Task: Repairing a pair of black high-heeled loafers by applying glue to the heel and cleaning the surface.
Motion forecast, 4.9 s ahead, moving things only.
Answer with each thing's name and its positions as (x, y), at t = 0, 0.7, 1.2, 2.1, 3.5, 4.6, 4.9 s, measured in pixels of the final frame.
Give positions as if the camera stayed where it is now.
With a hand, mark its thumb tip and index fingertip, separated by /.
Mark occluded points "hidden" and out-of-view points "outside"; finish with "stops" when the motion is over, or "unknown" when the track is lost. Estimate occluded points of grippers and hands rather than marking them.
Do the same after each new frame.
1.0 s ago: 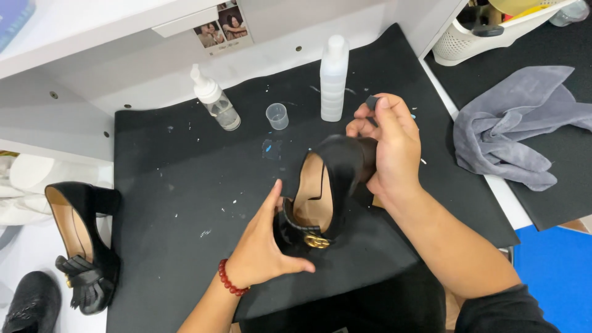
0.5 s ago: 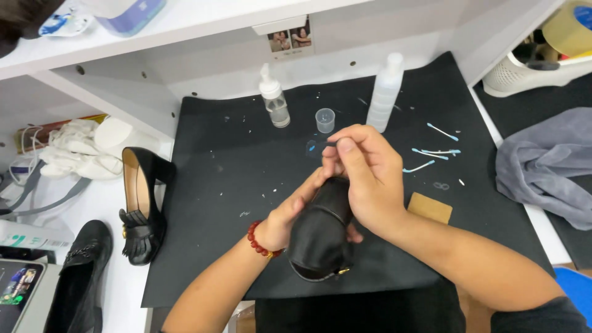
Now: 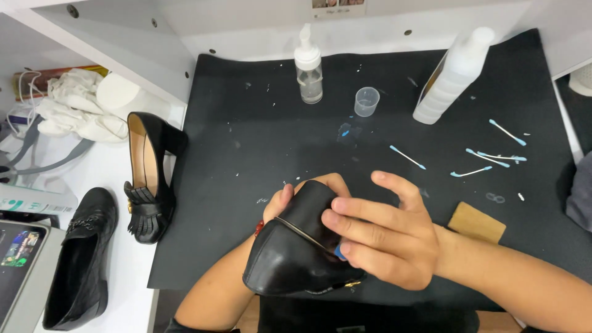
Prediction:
black high-heeled loafer with gold buckle: (298, 248) (287, 266) (282, 265) (270, 252) (316, 280) (324, 283) (319, 285)
small blue-gray sanding pad: (339, 252) (327, 240) (317, 245) (307, 233) (330, 226) (331, 243) (334, 232)
left hand: (278, 180)/(334, 214) (276, 202)/(329, 228) (275, 199)/(325, 228) (261, 189)/(308, 212) (286, 228)/(347, 220) (295, 226)/(354, 225) (293, 231)/(353, 231)
right hand: (341, 248)/(351, 243) (333, 248)/(325, 239) (325, 249)/(321, 247) (318, 236)/(310, 231) (343, 233)/(339, 220) (350, 243)/(339, 232) (353, 255)/(340, 242)

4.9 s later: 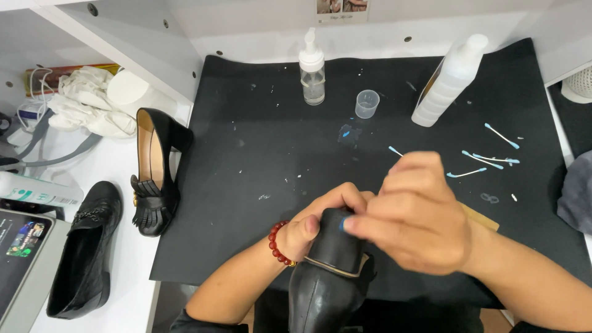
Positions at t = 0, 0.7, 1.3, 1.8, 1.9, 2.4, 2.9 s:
black high-heeled loafer with gold buckle: (327, 276) (327, 275) (328, 270) (327, 270) (327, 271) (302, 241) (284, 231)
small blue-gray sanding pad: (343, 224) (341, 240) (338, 235) (346, 221) (342, 246) (327, 201) (317, 226)
left hand: (305, 222)/(359, 226) (302, 221)/(363, 223) (306, 213)/(363, 218) (306, 217)/(363, 216) (307, 216)/(359, 223) (289, 178)/(338, 202) (278, 171)/(317, 197)
right hand: (361, 246)/(350, 232) (357, 249)/(345, 247) (358, 244)/(343, 239) (355, 238)/(342, 231) (347, 257)/(338, 249) (336, 217)/(332, 204) (327, 228)/(316, 222)

